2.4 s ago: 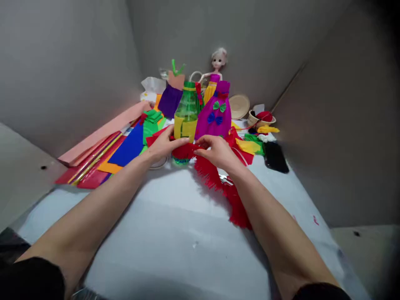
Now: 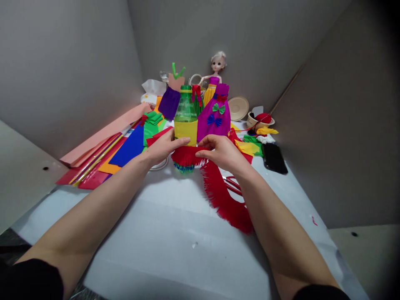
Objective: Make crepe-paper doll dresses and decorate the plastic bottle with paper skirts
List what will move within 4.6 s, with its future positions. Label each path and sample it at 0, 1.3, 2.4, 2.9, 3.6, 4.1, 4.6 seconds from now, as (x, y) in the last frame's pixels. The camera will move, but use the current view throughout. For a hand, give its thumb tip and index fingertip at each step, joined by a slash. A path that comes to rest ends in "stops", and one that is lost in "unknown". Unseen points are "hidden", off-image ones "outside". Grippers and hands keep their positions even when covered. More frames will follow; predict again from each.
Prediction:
green plastic bottle with yellow band: (186, 130) (187, 133) (188, 136) (187, 137) (192, 136) stops
red fringed crepe-paper strip: (214, 183) (215, 175) (212, 171) stops
left hand: (190, 140)/(192, 130) (188, 141)/(195, 136) (193, 147)/(194, 133) (192, 148)/(195, 135) (192, 145)/(195, 131) stops
right hand: (196, 154)/(199, 148) (199, 152)/(203, 152) (196, 154)/(205, 155) (197, 155)/(207, 156) (197, 156)/(211, 157) (199, 154)/(212, 157) (199, 154)/(215, 155)

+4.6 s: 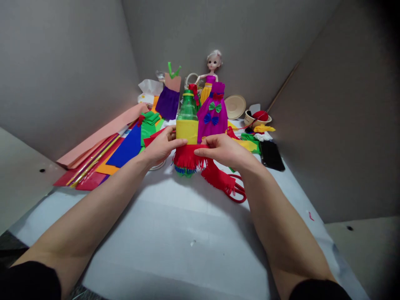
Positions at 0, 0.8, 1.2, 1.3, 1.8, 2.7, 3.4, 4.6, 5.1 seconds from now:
green plastic bottle with yellow band: (187, 133) (187, 136) (187, 135) (187, 135) (188, 135) (188, 136) (189, 137) (188, 142) (189, 141)
red fringed crepe-paper strip: (208, 167) (208, 163) (208, 163) (207, 163) (208, 164) (209, 163) (207, 160) (201, 162) (201, 161)
left hand: (187, 142)/(187, 127) (188, 140)/(189, 132) (187, 139)/(188, 130) (187, 139)/(188, 130) (188, 140)/(190, 129) (186, 140)/(193, 130) (186, 141)/(194, 130) (191, 145)/(195, 137) (190, 144)/(195, 137)

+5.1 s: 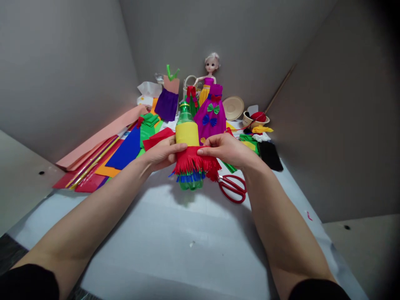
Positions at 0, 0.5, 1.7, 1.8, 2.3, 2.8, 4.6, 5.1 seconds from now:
green plastic bottle with yellow band: (188, 142) (187, 142) (175, 120) (174, 120) (177, 125) (179, 135) (176, 131) (176, 131)
red fringed crepe-paper strip: (200, 162) (199, 164) (193, 155) (193, 154) (195, 155) (195, 157) (191, 175) (190, 174)
left hand: (189, 145)/(194, 138) (193, 147)/(197, 142) (184, 149)/(180, 120) (183, 149)/(180, 119) (187, 153)/(182, 121) (186, 156)/(183, 132) (185, 154)/(182, 132) unknown
right hand: (197, 152)/(208, 154) (192, 154)/(208, 156) (199, 156)/(207, 162) (199, 155)/(206, 161) (202, 151)/(210, 157) (197, 152)/(203, 155) (193, 177)/(198, 183) (194, 175)/(202, 180)

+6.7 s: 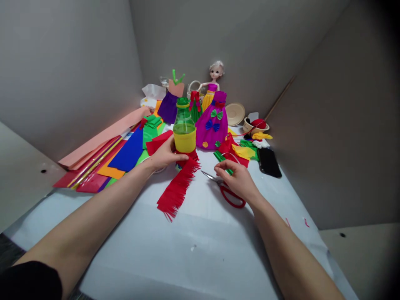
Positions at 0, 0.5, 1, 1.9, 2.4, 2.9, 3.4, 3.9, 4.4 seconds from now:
green plastic bottle with yellow band: (185, 137) (191, 141) (195, 147) (190, 146) (194, 141) (198, 140) (191, 147) (187, 152) (186, 148)
left hand: (190, 159)/(188, 140) (194, 163)/(193, 142) (197, 170)/(203, 152) (193, 164)/(200, 152) (193, 160)/(197, 149) (184, 171)/(188, 178) (182, 191)/(179, 199) (167, 205)/(154, 214) (183, 165)/(179, 165)
right hand: (216, 168)/(215, 170) (215, 169)/(215, 167) (205, 168)/(205, 156) (201, 162)/(197, 154) (201, 158)/(200, 150) (205, 156)/(208, 146) (199, 159)/(202, 151) (195, 161)/(198, 155) (194, 159)/(197, 149)

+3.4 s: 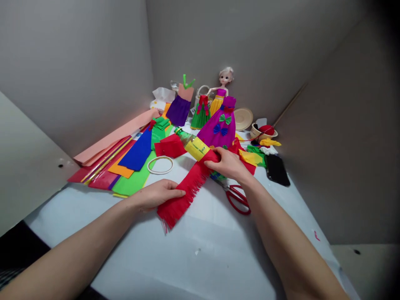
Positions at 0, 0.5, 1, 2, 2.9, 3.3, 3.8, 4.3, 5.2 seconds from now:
red fringed crepe-paper strip: (187, 188) (184, 189) (182, 191) (181, 189) (180, 191) (184, 191) (184, 191) (184, 192) (180, 193)
left hand: (189, 193)/(186, 201) (175, 206)/(162, 214) (190, 167)/(187, 167) (195, 167)/(190, 171) (190, 179)/(186, 174) (186, 190)/(184, 179) (186, 192)/(184, 183) (179, 195)/(180, 188) (166, 170)/(162, 169)

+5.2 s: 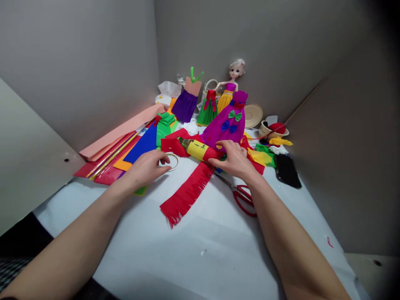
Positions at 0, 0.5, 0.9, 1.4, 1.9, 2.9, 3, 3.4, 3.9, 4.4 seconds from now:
thin white tape roll: (167, 162) (178, 157) (187, 162) (186, 166) (194, 162) (190, 175) stops
left hand: (172, 167)/(168, 166) (180, 166)/(178, 168) (188, 169)/(186, 171) (190, 171)/(188, 173) (202, 167)/(200, 160) (205, 167)/(205, 171) (206, 167)/(205, 171) (206, 167)/(203, 170) (208, 166)/(203, 170) (209, 165)/(204, 170)
right hand: (210, 159)/(215, 146) (210, 154)/(208, 149) (203, 158)/(200, 158) (203, 160)/(203, 163) (208, 158)/(208, 160) (205, 160)/(205, 165) (206, 160)/(205, 165) (205, 160)/(202, 164) stops

